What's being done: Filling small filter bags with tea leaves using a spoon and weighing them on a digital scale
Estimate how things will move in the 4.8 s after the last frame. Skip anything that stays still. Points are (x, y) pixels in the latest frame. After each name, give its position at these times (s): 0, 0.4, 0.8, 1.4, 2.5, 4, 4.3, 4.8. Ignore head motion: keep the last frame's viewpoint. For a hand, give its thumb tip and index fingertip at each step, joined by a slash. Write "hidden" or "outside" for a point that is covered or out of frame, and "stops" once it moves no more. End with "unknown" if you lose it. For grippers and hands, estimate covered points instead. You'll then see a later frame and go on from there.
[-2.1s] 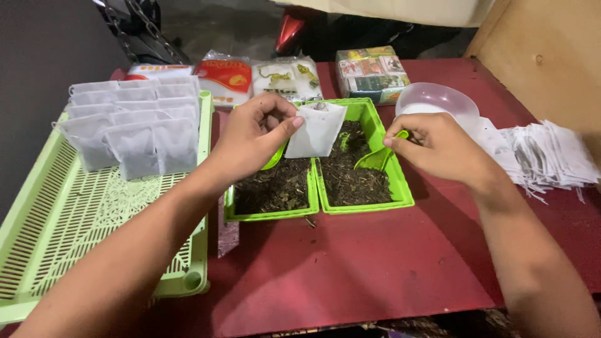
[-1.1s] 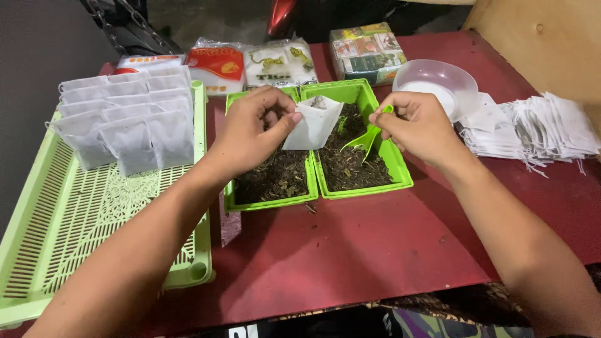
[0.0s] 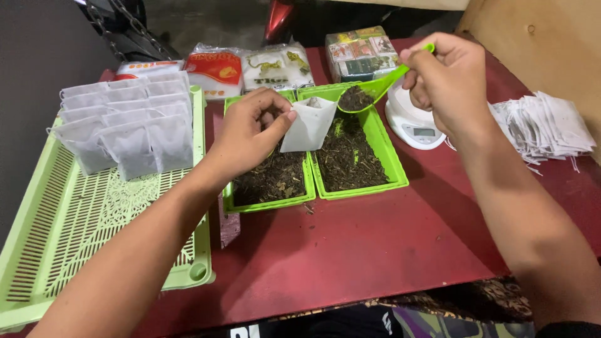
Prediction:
green plastic spoon: (376, 88) (365, 64) (349, 69) (343, 63) (345, 61) (358, 62) (358, 103) (354, 104)
right hand: (404, 57)/(403, 62) (393, 24)/(396, 33) (373, 27)/(379, 37) (368, 24)/(371, 34) (370, 23)/(372, 31) (375, 25)/(382, 33) (363, 98)/(361, 94) (363, 113)/(361, 110)

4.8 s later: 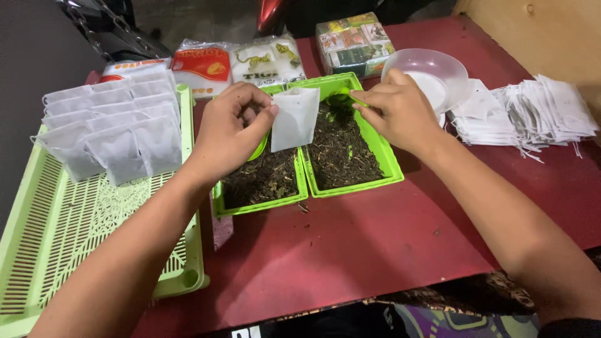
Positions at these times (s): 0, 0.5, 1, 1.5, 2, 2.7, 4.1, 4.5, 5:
green plastic spoon: (346, 97) (335, 112) (353, 124) (344, 144) (345, 104) (356, 131) (338, 99) (331, 115) (347, 132)
right hand: (355, 106)/(353, 102) (354, 118)/(346, 109) (377, 113)/(367, 107) (365, 134)/(352, 131) (366, 114)/(356, 106) (377, 115)/(364, 119) (357, 115)/(349, 106) (358, 120)/(346, 109) (371, 124)/(359, 117)

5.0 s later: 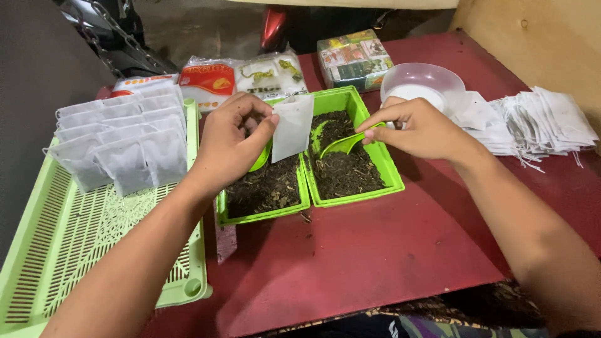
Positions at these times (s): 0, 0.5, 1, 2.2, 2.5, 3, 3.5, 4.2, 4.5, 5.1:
green plastic spoon: (347, 143) (344, 155) (341, 112) (329, 129) (336, 140) (346, 143) (343, 99) (325, 111) (324, 118) (346, 137)
right hand: (370, 135)/(358, 129) (372, 141)/(359, 137) (367, 119)/(355, 108) (362, 134)/(350, 126) (372, 140)/(358, 135) (375, 131)/(363, 130) (365, 103)/(356, 100) (341, 135)/(339, 128) (345, 136)/(340, 130) (367, 134)/(361, 130)

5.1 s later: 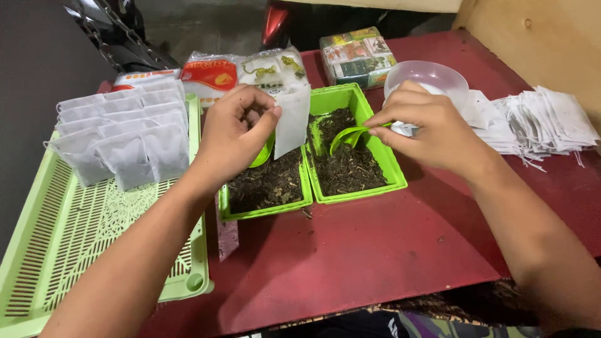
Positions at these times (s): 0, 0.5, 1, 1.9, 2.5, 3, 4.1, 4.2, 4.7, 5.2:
green plastic spoon: (351, 134) (345, 165) (330, 150) (363, 142) (352, 166) (335, 135) (363, 176) (358, 165) (345, 129) (363, 167)
right hand: (372, 132)/(366, 128) (361, 161)/(359, 158) (344, 160)/(350, 163) (403, 122)/(387, 123) (373, 163)/(372, 160) (354, 159)/(351, 158) (387, 181)/(394, 188) (390, 180)/(390, 186) (361, 147)/(365, 150) (379, 164)/(375, 159)

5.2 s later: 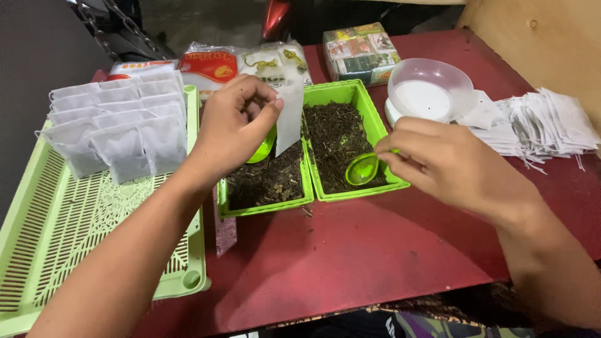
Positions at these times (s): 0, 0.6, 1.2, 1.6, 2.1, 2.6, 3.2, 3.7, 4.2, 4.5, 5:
green plastic spoon: (366, 164) (360, 154) (352, 105) (349, 131) (342, 121) (351, 111) (346, 139) (359, 125) (357, 116) (365, 87) (344, 54)
right hand: (383, 162)/(379, 157) (388, 174)/(378, 174) (371, 122)/(373, 126) (371, 139)/(369, 139) (363, 124)/(361, 125) (371, 115)/(371, 113) (367, 126)/(363, 125) (380, 109)/(380, 107) (392, 98)/(392, 97) (401, 63)/(410, 67) (390, 18)/(392, 22)

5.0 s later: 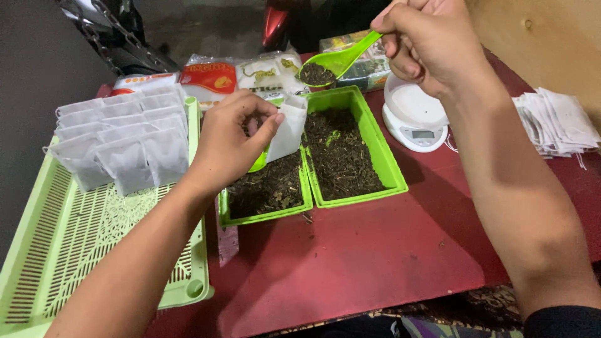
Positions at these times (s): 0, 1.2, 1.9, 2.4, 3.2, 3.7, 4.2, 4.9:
green plastic spoon: (337, 62) (317, 69) (315, 66) (322, 61) (342, 88) (329, 98) (329, 121) (334, 135)
left hand: (279, 116)/(273, 122) (277, 116)/(273, 119) (278, 117)/(273, 121) (276, 116)/(271, 121) (275, 114)/(271, 118) (271, 117)/(273, 114) (268, 115)/(269, 113) (263, 119)/(263, 123)
right hand: (380, 26)/(382, 31) (350, 40)/(350, 48) (342, 36)/(350, 42) (354, 30)/(358, 32) (357, 71)/(349, 75) (338, 100)/(331, 97) (342, 111)/(340, 109) (343, 114)/(343, 114)

